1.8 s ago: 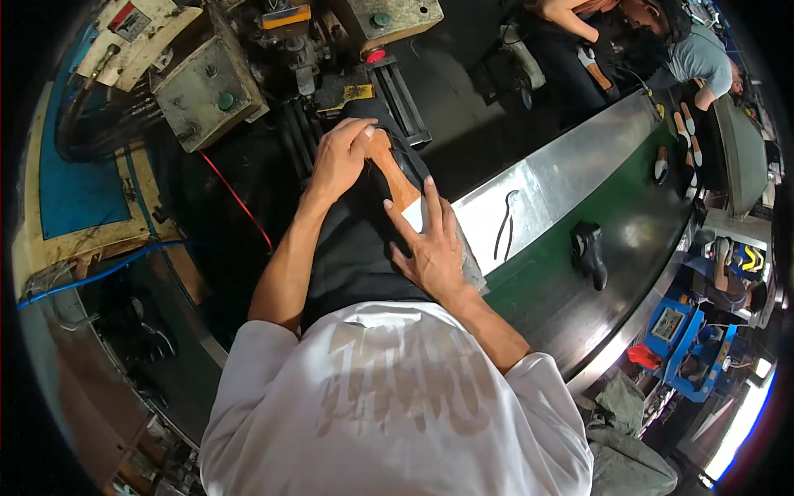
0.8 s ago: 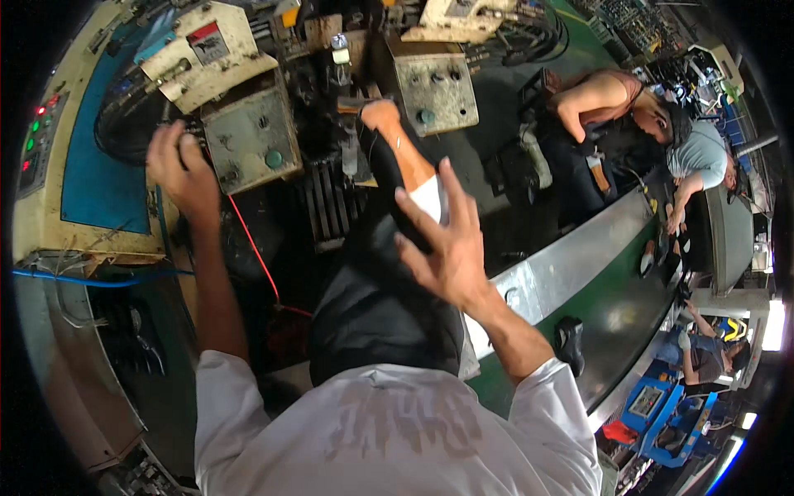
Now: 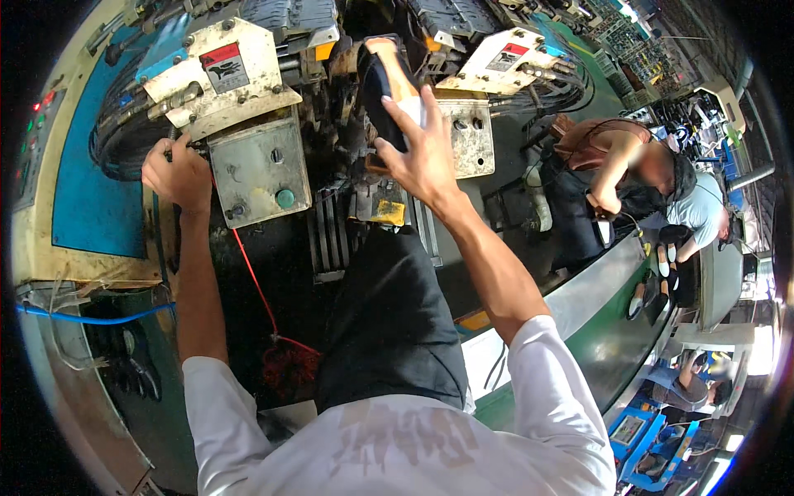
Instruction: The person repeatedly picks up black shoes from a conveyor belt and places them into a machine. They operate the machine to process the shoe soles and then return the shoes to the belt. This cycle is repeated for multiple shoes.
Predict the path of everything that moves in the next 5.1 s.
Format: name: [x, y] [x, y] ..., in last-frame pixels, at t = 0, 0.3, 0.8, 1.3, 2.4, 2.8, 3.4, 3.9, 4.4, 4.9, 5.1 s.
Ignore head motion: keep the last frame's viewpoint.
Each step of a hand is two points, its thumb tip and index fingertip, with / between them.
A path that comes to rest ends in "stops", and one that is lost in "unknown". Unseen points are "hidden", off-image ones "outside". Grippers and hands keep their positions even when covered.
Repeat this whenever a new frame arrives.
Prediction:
black shoe with tan and white insole: [391, 92] [384, 94] [376, 59] [364, 26] [381, 39] stops
black shoe with tan and white insole: [562, 384] [562, 384] [562, 384] [562, 384] [562, 384] [552, 386] [543, 412] [479, 356] [454, 361] [447, 345] [451, 346]
left hand: [179, 146]/[184, 134] [182, 141]/[186, 130] [174, 147]/[181, 137] [169, 153]/[178, 142] [173, 129]/[174, 117] [248, 224]/[260, 213] [481, 325]/[488, 320] [464, 277]/[469, 264] [429, 282]/[434, 273] [422, 274]/[427, 262] [426, 273]/[431, 264]
right hand: [382, 143]/[386, 98] [360, 161]/[370, 110] [356, 115]/[357, 73] [341, 56]/[348, 23] [501, 444]/[508, 451] [534, 404]/[554, 396] [501, 417]/[507, 409] [444, 360]/[454, 328] [427, 357]/[440, 325] [422, 349]/[431, 321] [426, 351]/[430, 320]

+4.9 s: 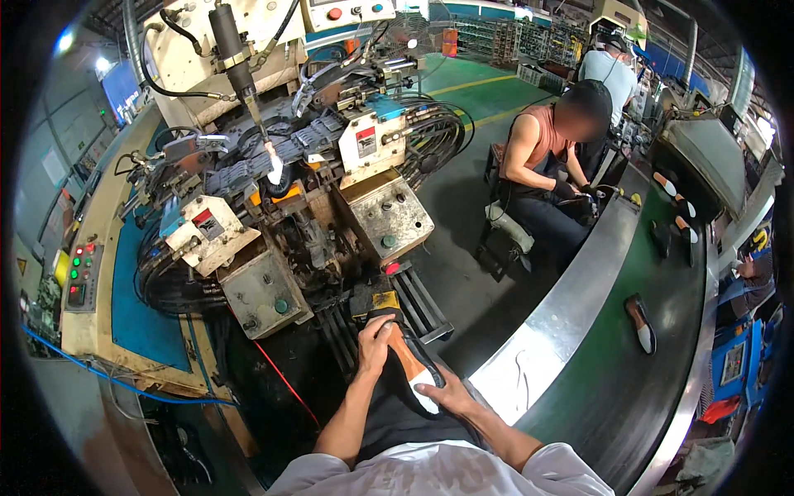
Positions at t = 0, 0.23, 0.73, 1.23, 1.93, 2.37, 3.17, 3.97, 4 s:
black shoe with tan and white insole: [275, 170] [275, 170] [275, 170] [297, 221] [259, 327] [280, 396] [277, 287] [228, 402] [226, 424]
black shoe with tan and white insole: [413, 366] [416, 365] [406, 358] [411, 294] [298, 200] [295, 208] [276, 189] [236, 228] [236, 228]
left hand: [391, 325]/[393, 316] [393, 323]/[398, 316] [383, 322]/[388, 318] [285, 221]/[296, 223] [248, 359]/[251, 337] [268, 413]/[273, 396] [297, 348]/[288, 326] [287, 433]/[245, 421] [285, 440]/[243, 433]
right hand: [418, 388]/[426, 366] [420, 388]/[425, 365] [417, 405]/[405, 373] [422, 346]/[415, 315] [308, 254]/[297, 226] [302, 260]/[295, 226] [280, 200]/[272, 174] [368, 341]/[362, 328] [370, 339]/[362, 327]

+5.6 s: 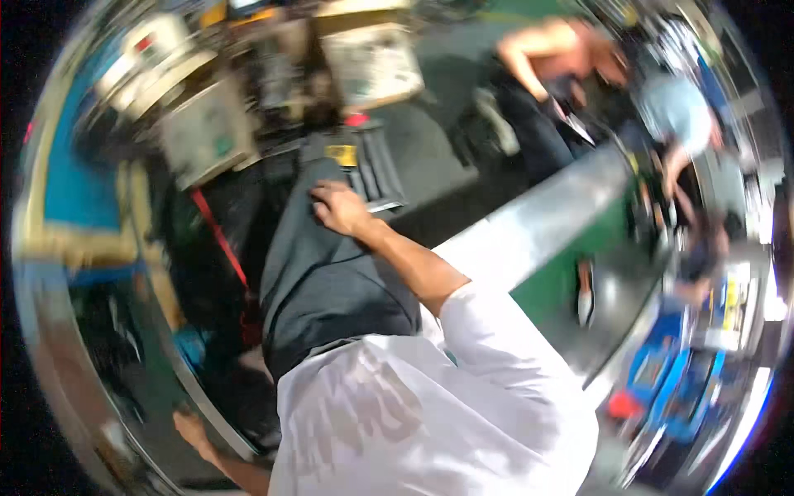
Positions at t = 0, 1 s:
left hand: [187, 392]/[178, 391] [279, 232]/[278, 223]
right hand: [331, 204]/[327, 191] [567, 309]/[588, 297]

